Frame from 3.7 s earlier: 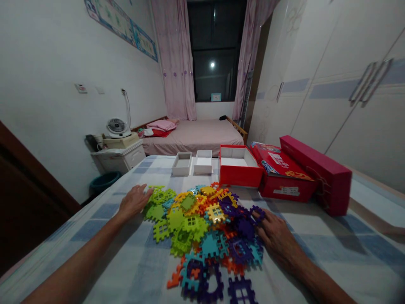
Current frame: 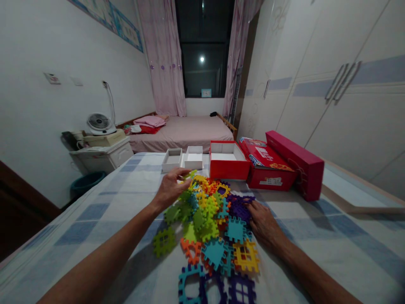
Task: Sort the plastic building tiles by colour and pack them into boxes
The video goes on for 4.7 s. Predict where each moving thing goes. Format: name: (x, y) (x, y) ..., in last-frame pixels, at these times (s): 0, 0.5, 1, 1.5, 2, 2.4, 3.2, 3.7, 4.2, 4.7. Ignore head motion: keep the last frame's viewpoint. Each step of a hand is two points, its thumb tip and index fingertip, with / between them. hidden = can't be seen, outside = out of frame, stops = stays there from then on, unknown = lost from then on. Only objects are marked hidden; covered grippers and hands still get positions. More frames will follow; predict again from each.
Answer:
pile of colourful plastic tiles: (208, 231) (208, 229) (207, 232) (208, 222) (207, 219) (208, 219) (212, 220) (208, 221) (207, 223) (211, 225)
left hand: (192, 180)/(191, 173) outside/(231, 287) (229, 222)/(234, 216) outside/(254, 299) (192, 194)/(189, 184) (188, 188)/(183, 189) (216, 197)/(212, 188) (197, 178)/(195, 174) (208, 182)/(200, 185) (221, 192)/(219, 190)

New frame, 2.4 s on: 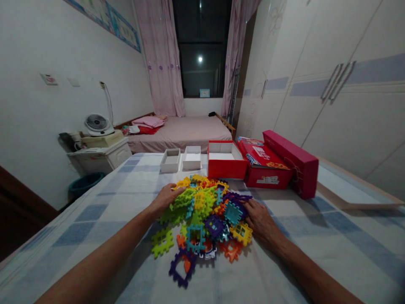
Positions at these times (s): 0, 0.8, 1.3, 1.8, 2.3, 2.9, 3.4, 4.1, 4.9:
pile of colourful plastic tiles: (206, 218) (210, 219) (205, 220) (205, 222) (208, 224) (211, 224) (216, 221) (212, 221) (205, 222)
left hand: (186, 187)/(180, 188) (213, 195)/(209, 187) (194, 177)/(192, 174) (205, 181)/(198, 185) (218, 191)/(216, 189) (178, 282)/(182, 219) (209, 266)/(216, 213) (175, 206)/(175, 193) (158, 189)/(160, 185)
right hand: (246, 214)/(238, 204) (248, 215)/(237, 204) (246, 215)/(237, 204) (247, 216)/(238, 204) (247, 216)/(238, 206) (246, 215)/(238, 207) (247, 213)/(239, 207) (253, 213)/(243, 202) (259, 201)/(251, 198)

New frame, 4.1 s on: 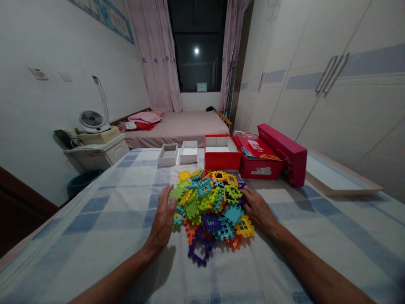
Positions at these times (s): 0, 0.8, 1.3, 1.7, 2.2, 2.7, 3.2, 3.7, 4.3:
pile of colourful plastic tiles: (209, 209) (201, 212) stops
green square tile: (232, 193) (232, 193) (240, 192) (247, 192) (208, 192) (215, 191) (211, 202) (274, 185) (285, 197)
left hand: (173, 194)/(173, 184) (157, 181)/(159, 178) (160, 182)/(162, 181) (167, 185)/(170, 184) (177, 191)/(181, 191) stops
right hand: (246, 201)/(237, 192) (251, 190)/(245, 187) (244, 196)/(238, 190) (252, 191)/(248, 193) (212, 194)/(209, 194) (222, 193)/(215, 188) (220, 202)/(210, 199) (276, 184)/(275, 186) (295, 189)/(295, 188)

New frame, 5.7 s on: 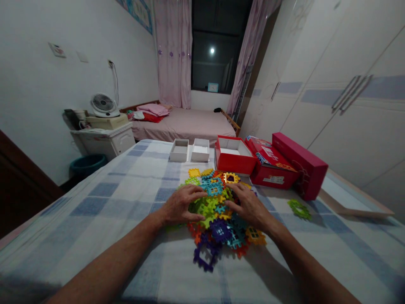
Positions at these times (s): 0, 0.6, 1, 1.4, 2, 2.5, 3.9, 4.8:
bunch of green tiles: hidden hidden hidden (215, 206) (219, 195) (211, 189) (285, 200) (285, 200)
small stack of green tiles: hidden hidden hidden hidden hidden hidden (205, 204) (195, 175)
left hand: (204, 219)/(209, 196) (197, 193)/(199, 194) (196, 192)/(200, 189) (195, 191)/(198, 188) (194, 185)/(196, 181) (194, 186)/(197, 184) (189, 187)/(189, 183) (182, 176)/(183, 179)
right hand: (228, 198)/(225, 187) (238, 191)/(231, 189) (229, 195)/(228, 198) (222, 202)/(223, 202) (227, 194)/(223, 192) (217, 190)/(212, 186) (213, 203)/(212, 207) (201, 168)/(202, 169)

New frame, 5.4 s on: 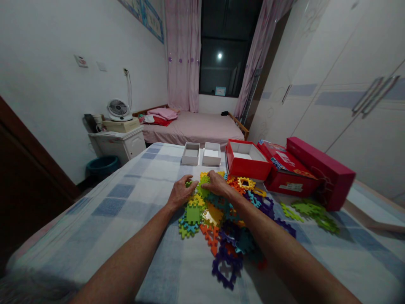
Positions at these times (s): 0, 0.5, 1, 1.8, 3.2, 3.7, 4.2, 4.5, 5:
small stack of green tiles: (204, 185) (203, 174) (242, 189) (301, 212) (310, 219) stops
handful of green tiles: hidden hidden hidden hidden hidden hidden (221, 214) (220, 208) (220, 199)
left hand: (196, 181)/(195, 177) (187, 176)/(189, 174) (185, 174)/(183, 171) (188, 175)/(189, 174) (200, 190)/(200, 186) (205, 198)/(202, 194) (197, 187)/(197, 185) (195, 186)/(196, 185) (202, 204)/(202, 195)
right hand: (203, 185)/(207, 179) (205, 170)/(204, 175) unknown

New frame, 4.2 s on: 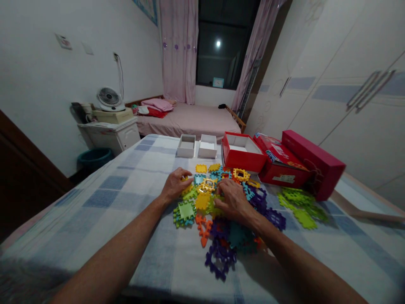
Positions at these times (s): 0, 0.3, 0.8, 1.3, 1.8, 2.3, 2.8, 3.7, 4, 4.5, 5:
handful of green tiles: (215, 204) (214, 199) (215, 190) (204, 202) (207, 203) (195, 194) (195, 181) (189, 216) (193, 213) (263, 190) (293, 203)
left hand: (192, 179)/(192, 177) (190, 178)/(191, 177) (197, 195)/(197, 186) (186, 178)/(187, 178) (187, 176)/(185, 176) (174, 166)/(176, 167) (167, 163)/(170, 163) (175, 164)/(177, 164) (177, 165)/(179, 166) (183, 168)/(181, 166) (182, 169)/(183, 171)
right hand: (218, 199)/(218, 196) (217, 193)/(214, 191) (218, 185)/(215, 182) (210, 206)/(207, 198) (211, 207)/(207, 198) (199, 198)/(192, 189) (194, 187)/(193, 184) (192, 219)/(187, 207) (198, 214)/(193, 202) (260, 188)/(259, 180) (284, 181)/(286, 176)

